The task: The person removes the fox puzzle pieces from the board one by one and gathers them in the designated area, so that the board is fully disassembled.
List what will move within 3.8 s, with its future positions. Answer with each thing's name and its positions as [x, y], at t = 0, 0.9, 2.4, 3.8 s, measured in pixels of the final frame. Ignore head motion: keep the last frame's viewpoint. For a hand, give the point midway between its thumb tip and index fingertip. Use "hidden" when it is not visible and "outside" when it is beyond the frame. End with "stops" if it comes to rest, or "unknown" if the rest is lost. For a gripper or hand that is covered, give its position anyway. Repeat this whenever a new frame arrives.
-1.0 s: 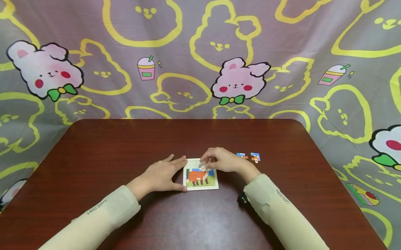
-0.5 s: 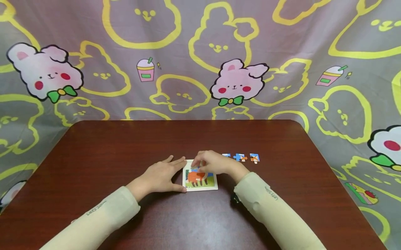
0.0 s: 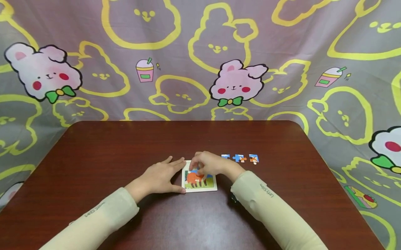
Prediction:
orange and dark green puzzle piece: [190, 176] [190, 174] [197, 173] [224, 167]
right hand: [193, 173] [194, 174] [198, 170] [226, 165]

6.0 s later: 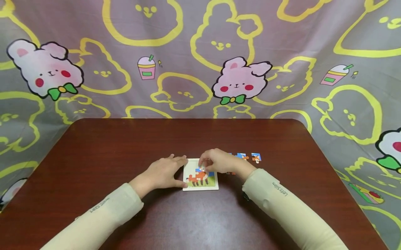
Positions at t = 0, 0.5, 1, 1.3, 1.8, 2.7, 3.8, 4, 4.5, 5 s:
orange and blue fox chest puzzle piece: [200, 174] [200, 174] [201, 173] [201, 173] [201, 172] [201, 172] [221, 168] [225, 167] [237, 168] [245, 169]
right hand: [202, 170] [202, 171] [202, 172] [202, 171] [201, 169] [202, 168] [222, 162] [227, 161] [239, 162] [246, 164]

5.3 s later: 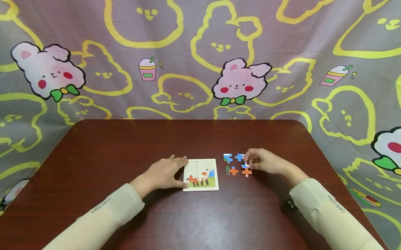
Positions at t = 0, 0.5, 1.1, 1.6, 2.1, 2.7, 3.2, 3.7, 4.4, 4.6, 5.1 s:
white and blue fox face puzzle piece: [210, 174] [210, 174] [210, 174] [210, 174] [209, 174] [209, 173] [209, 174] [210, 172] [216, 171] [218, 170] [228, 167]
right hand: [247, 166] [243, 164] [213, 167] [207, 173] [207, 175] [207, 175] [208, 174] [209, 172] [215, 170] [218, 169] [228, 167]

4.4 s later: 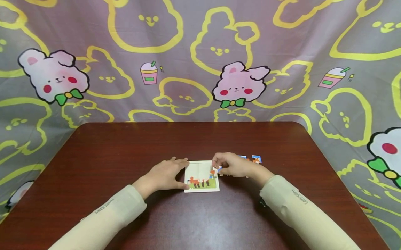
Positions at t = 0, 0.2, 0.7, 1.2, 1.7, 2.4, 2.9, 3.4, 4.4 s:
white and blue fox face puzzle piece: [216, 172] [219, 171] [228, 168] [242, 167] [257, 170] [260, 172] stops
right hand: [216, 171] [219, 170] [228, 168] [241, 166] [256, 169] [259, 172] [262, 170] [258, 166] [204, 174]

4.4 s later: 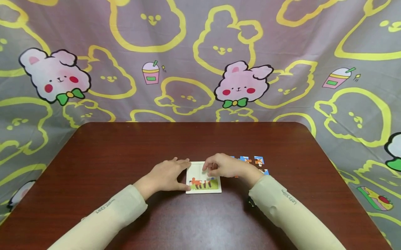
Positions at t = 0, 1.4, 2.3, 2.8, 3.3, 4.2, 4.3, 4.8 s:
green and orange fox tail puzzle piece: [194, 185] [194, 184] [194, 183] [195, 182] [201, 182] [219, 175] [221, 176] [232, 176]
right hand: [206, 174] [196, 182] [195, 180] [196, 179] [203, 178] [221, 172] [223, 172] [234, 172]

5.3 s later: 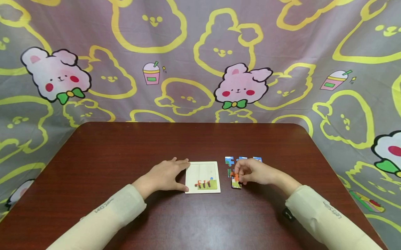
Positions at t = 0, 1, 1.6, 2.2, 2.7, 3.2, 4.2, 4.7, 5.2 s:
right hand: [238, 179] [237, 184] [229, 179] [207, 180] [203, 184] [205, 185] [204, 185] [205, 183] [208, 180]

